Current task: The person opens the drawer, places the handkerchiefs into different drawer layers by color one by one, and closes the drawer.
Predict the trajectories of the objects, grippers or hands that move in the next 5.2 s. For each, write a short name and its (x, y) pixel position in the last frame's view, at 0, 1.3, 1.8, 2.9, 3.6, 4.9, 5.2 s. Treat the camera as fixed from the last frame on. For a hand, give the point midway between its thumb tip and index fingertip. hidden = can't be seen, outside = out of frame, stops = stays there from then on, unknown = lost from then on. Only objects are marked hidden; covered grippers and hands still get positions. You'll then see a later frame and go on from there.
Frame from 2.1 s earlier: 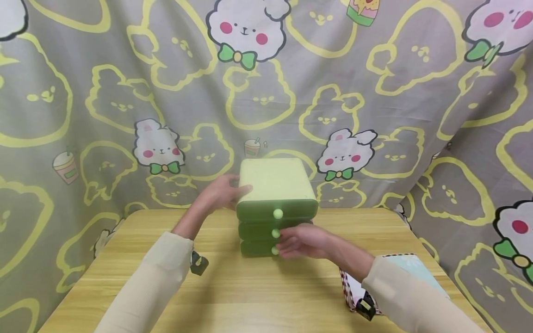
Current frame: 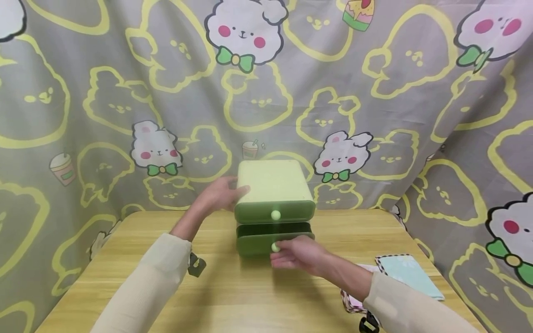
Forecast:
green plastic drawer with round knob: (274, 240) (278, 255) (278, 259) stops
right hand: (275, 249) (281, 285) (281, 294) (283, 297) (298, 286) (347, 234) (357, 240)

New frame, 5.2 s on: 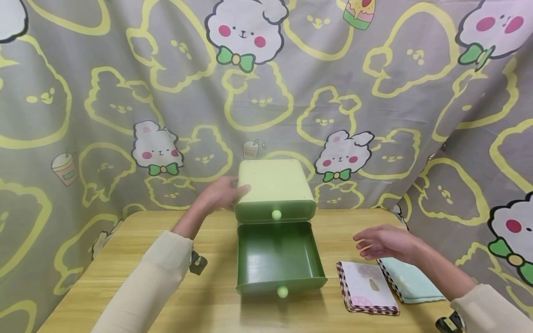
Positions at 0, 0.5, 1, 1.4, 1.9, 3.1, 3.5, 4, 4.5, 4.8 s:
pink handkerchief with checkered border: (367, 288) (367, 288) (367, 288) (367, 288) (361, 290) (357, 286) (353, 277) (349, 273) (346, 266) (347, 260)
right hand: (358, 239) (371, 250) (380, 265) (381, 270) (378, 279) (367, 276) (366, 272) (361, 270) (358, 260) (365, 251)

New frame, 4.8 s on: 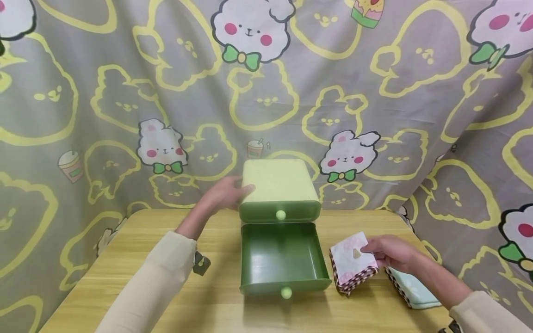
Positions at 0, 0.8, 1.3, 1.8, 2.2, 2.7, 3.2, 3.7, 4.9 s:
pink handkerchief with checkered border: (353, 263) (351, 238) (339, 235) (321, 237) (312, 241) (303, 246) (300, 248) (305, 251) (292, 250)
right hand: (370, 252) (371, 226) (352, 221) (328, 223) (319, 226) (311, 235) (309, 239) (316, 246) (308, 249)

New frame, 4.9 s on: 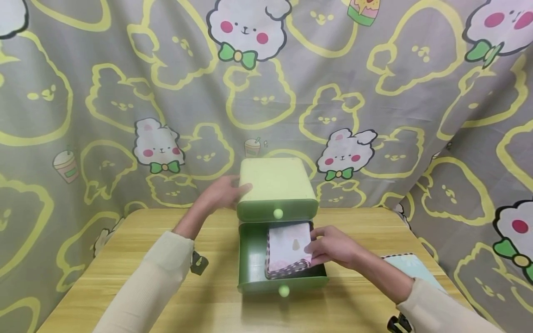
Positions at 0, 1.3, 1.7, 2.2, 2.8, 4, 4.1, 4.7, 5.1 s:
pink handkerchief with checkered border: (289, 249) (275, 243) (275, 243) (282, 242) stops
right hand: (305, 248) (295, 243) (298, 242) (301, 239) (296, 235) (283, 298) stops

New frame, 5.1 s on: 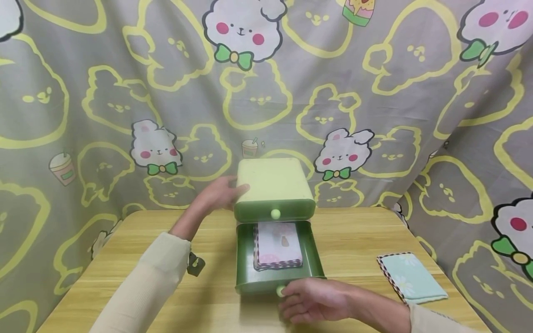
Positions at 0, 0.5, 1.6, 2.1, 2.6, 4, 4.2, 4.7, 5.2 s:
green plastic drawer with round knob: (278, 259) (278, 254) (275, 240) (274, 235) (272, 231) stops
right hand: (283, 300) (282, 281) (277, 251) (274, 241) (273, 236) (278, 250) (277, 253) (272, 254) (272, 256)

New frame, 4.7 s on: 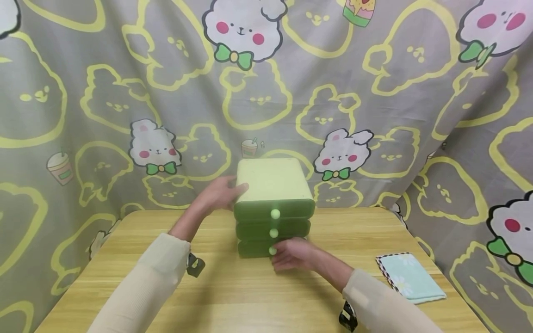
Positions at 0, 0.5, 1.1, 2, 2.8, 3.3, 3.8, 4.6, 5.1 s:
green plastic drawer with round knob: (271, 249) (270, 250) (270, 250) (273, 255) (272, 254) (273, 261) (275, 267) (275, 274) (275, 273)
right hand: (272, 254) (272, 256) (272, 257) (275, 266) (272, 263) (274, 275) (276, 291) (274, 306) (277, 319)

